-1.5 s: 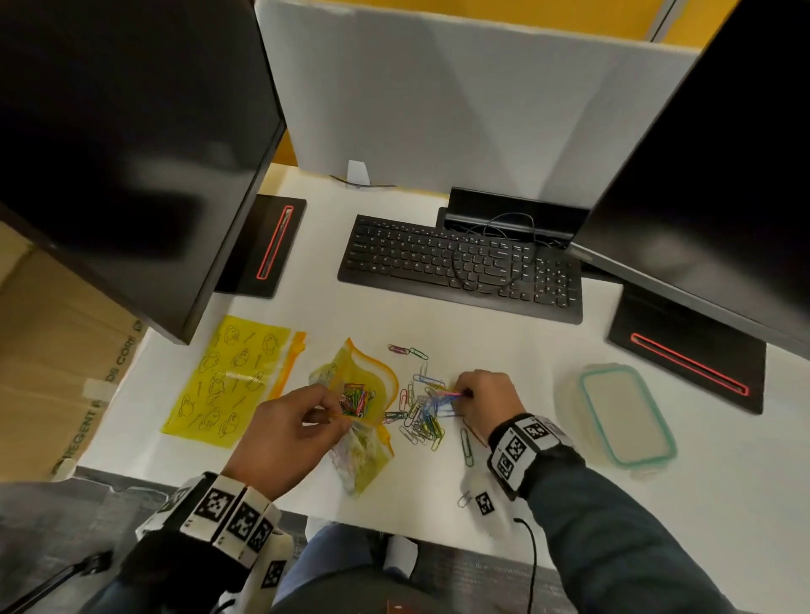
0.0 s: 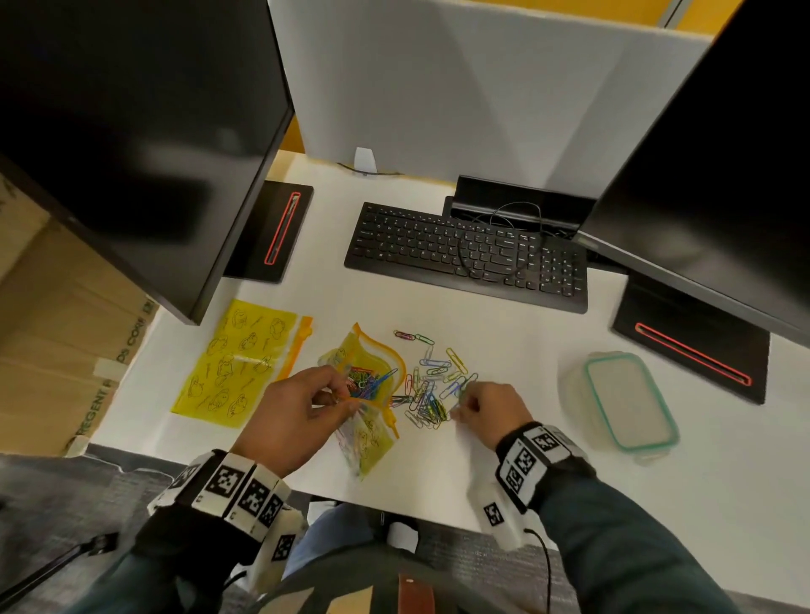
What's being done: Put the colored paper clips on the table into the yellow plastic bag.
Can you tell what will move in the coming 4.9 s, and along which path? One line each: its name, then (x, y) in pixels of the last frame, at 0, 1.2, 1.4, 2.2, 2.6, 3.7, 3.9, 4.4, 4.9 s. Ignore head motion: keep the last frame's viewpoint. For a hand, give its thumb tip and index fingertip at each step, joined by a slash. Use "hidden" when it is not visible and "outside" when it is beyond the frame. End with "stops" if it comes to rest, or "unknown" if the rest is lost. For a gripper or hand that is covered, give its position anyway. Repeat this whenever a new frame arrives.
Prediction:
yellow zip bag with orange seal: (367, 399) (357, 398) (355, 397) (349, 398) (357, 398) (317, 397) (313, 394) (356, 389) (388, 391)
bunch of colored paper clips: (432, 386) (398, 390) (413, 372) (417, 375) (398, 349) (373, 399) (369, 399) (451, 389) (447, 390)
left hand: (355, 404)/(347, 402) (353, 404)/(346, 402) (343, 406)/(334, 404) (339, 408)/(330, 406) (347, 407)/(338, 405) (293, 405)/(279, 411) (289, 405)/(275, 412) (334, 397)/(321, 401) (369, 402)/(359, 400)
right hand: (454, 411)/(468, 414) (367, 368)/(374, 338) (418, 352)/(432, 326) (439, 369)/(426, 362) (394, 362)/(391, 348) (360, 392)/(357, 340) (362, 403)/(355, 371) (474, 372)/(460, 342) (468, 394)/(455, 381)

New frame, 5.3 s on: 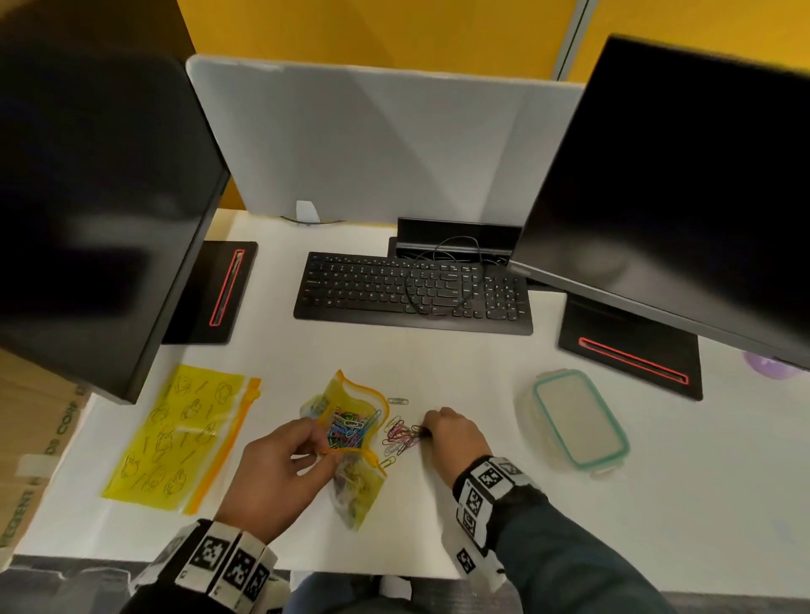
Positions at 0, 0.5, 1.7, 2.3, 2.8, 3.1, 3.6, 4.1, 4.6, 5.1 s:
yellow zip bag with orange seal: (349, 444) (355, 446) (324, 459) (339, 456) (337, 451) (328, 454) (325, 455) (327, 456) stops
bunch of colored paper clips: (402, 436) (405, 434) (386, 451) (400, 452) (400, 452) (398, 447) (369, 448) (369, 454) (394, 439) (328, 437)
left hand: (335, 460)/(325, 458) (344, 456)/(335, 446) (302, 474)/(293, 472) (319, 468)/(312, 461) (315, 466)/(305, 462) (306, 470)/(298, 466) (302, 473)/(293, 468) (305, 471)/(295, 469) (310, 467)/(301, 466) (313, 465)/(305, 462)
right hand: (434, 428)/(429, 425) (402, 417)/(392, 403) (397, 440)/(383, 427) (397, 406)/(386, 401) (428, 421)/(426, 415) (420, 445)/(420, 441) (381, 461)/(371, 443) (394, 439)/(380, 427) (414, 430)/(403, 421) (374, 391)/(369, 381)

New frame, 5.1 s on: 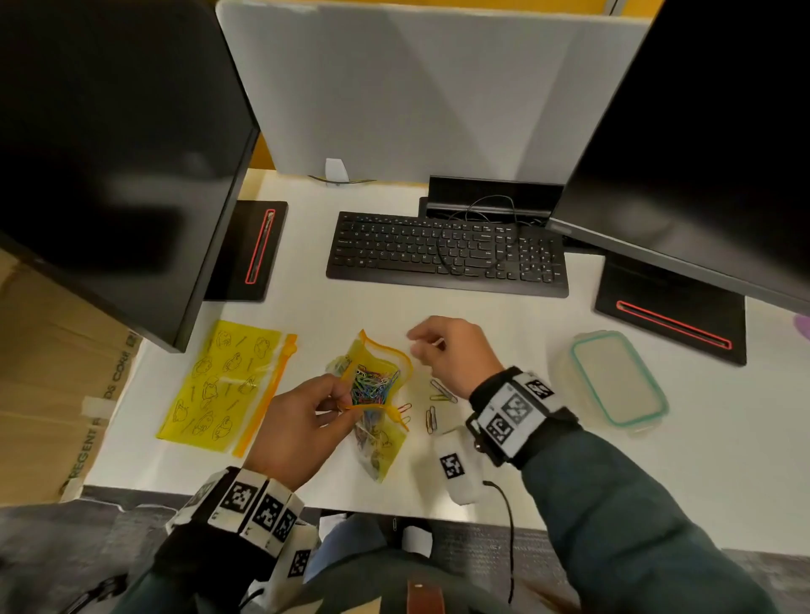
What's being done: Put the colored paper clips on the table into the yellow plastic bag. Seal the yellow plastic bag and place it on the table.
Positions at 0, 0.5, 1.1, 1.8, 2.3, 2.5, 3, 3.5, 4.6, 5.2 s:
yellow zip bag with orange seal: (375, 403) (373, 403) (371, 405) (372, 400) (361, 398) (359, 399) (352, 406) (346, 417) (359, 415) (430, 401)
bunch of colored paper clips: (371, 386) (369, 389) (368, 390) (368, 380) (355, 383) (352, 384) (346, 390) (340, 401) (352, 398) (426, 416)
left hand: (356, 413)/(350, 409) (355, 413)/(347, 412) (351, 413)/(345, 406) (357, 408)/(347, 405) (343, 407)/(330, 405) (340, 409)/(327, 408) (329, 419)/(318, 416) (325, 430)/(315, 426) (348, 415)/(345, 413) (451, 392)/(444, 374)
right hand: (413, 345)/(407, 336) (429, 409)/(423, 408) (434, 418)/(421, 406) (377, 348)/(381, 334) (418, 412)/(407, 406) (410, 407)/(407, 406) (414, 427)/(406, 422) (390, 422)/(389, 419) (396, 333)/(394, 354) (461, 375)/(445, 382)

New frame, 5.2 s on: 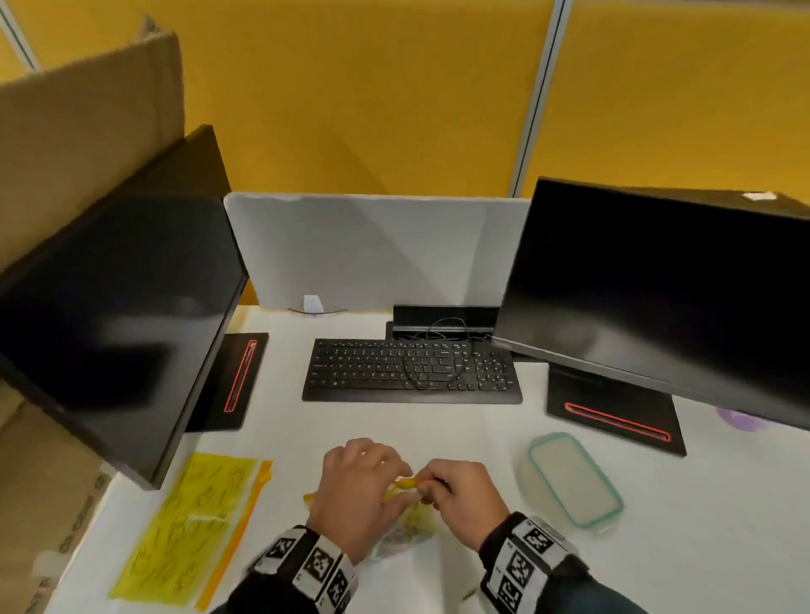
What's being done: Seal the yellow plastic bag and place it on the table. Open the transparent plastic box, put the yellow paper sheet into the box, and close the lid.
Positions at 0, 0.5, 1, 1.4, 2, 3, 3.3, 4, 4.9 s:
yellow zip bag with orange seal: (400, 516) (419, 500) (391, 441) (384, 433) stops
flat yellow printed sheet pouch: (192, 529) (192, 529) (192, 529) (192, 529) (192, 529) (192, 529) (192, 529) (199, 507) (342, 507)
transparent plastic box: (567, 485) (567, 485) (567, 485) (567, 485) (518, 506) (377, 545) (370, 527) (372, 520) (372, 520)
clear lid with green rim: (576, 480) (576, 480) (576, 480) (576, 480) (524, 499) (379, 540) (368, 516) (473, 441) (476, 465)
bunch of colored paper clips: (397, 534) (404, 522) (383, 460) (378, 447) stops
left hand: (416, 505)/(410, 487) (408, 469)/(407, 463) (338, 419)/(341, 407) (348, 518)/(347, 466) (392, 529)/(400, 532) (366, 560)/(338, 610) (337, 512)/(315, 538) (245, 530)/(239, 490) (363, 433)/(336, 454)
right hand: (427, 487)/(412, 496) (446, 471)/(446, 486) (444, 415)/(437, 414) (412, 501)/(403, 468) (540, 508)/(547, 485) (402, 502)/(397, 470) (406, 511)/(415, 493) (482, 479)/(483, 476) (330, 487)/(332, 442)

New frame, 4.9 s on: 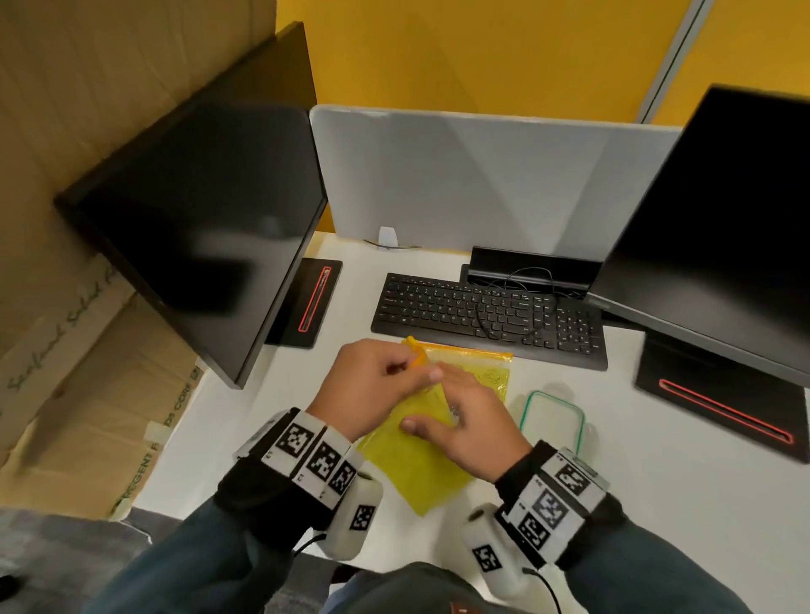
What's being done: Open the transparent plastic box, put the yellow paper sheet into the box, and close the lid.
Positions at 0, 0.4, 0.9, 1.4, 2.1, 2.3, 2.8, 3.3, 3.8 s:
flat yellow printed sheet pouch: (415, 443) (433, 446) (465, 423) (443, 439) (440, 457) (435, 454) stops
clear lid with green rim: (552, 427) (552, 427) (552, 427) (552, 427) (563, 429) (535, 401) (444, 450) (443, 444) (444, 441)
left hand: (440, 373)/(410, 390) (448, 403)/(425, 394) (441, 373)/(417, 362) (423, 461)/(433, 439) (446, 465)/(441, 449) (423, 456)/(428, 469) (378, 438)/(388, 432) (407, 431)/(398, 421) (407, 426)/(383, 452)
right hand: (402, 421)/(404, 377) (445, 448)/(452, 438) (497, 419)/(515, 417) (448, 451)/(444, 416) (544, 457)/(550, 446) (579, 410)/(572, 407) (480, 450)/(489, 449) (474, 438)/(487, 433) (474, 436)/(482, 454)

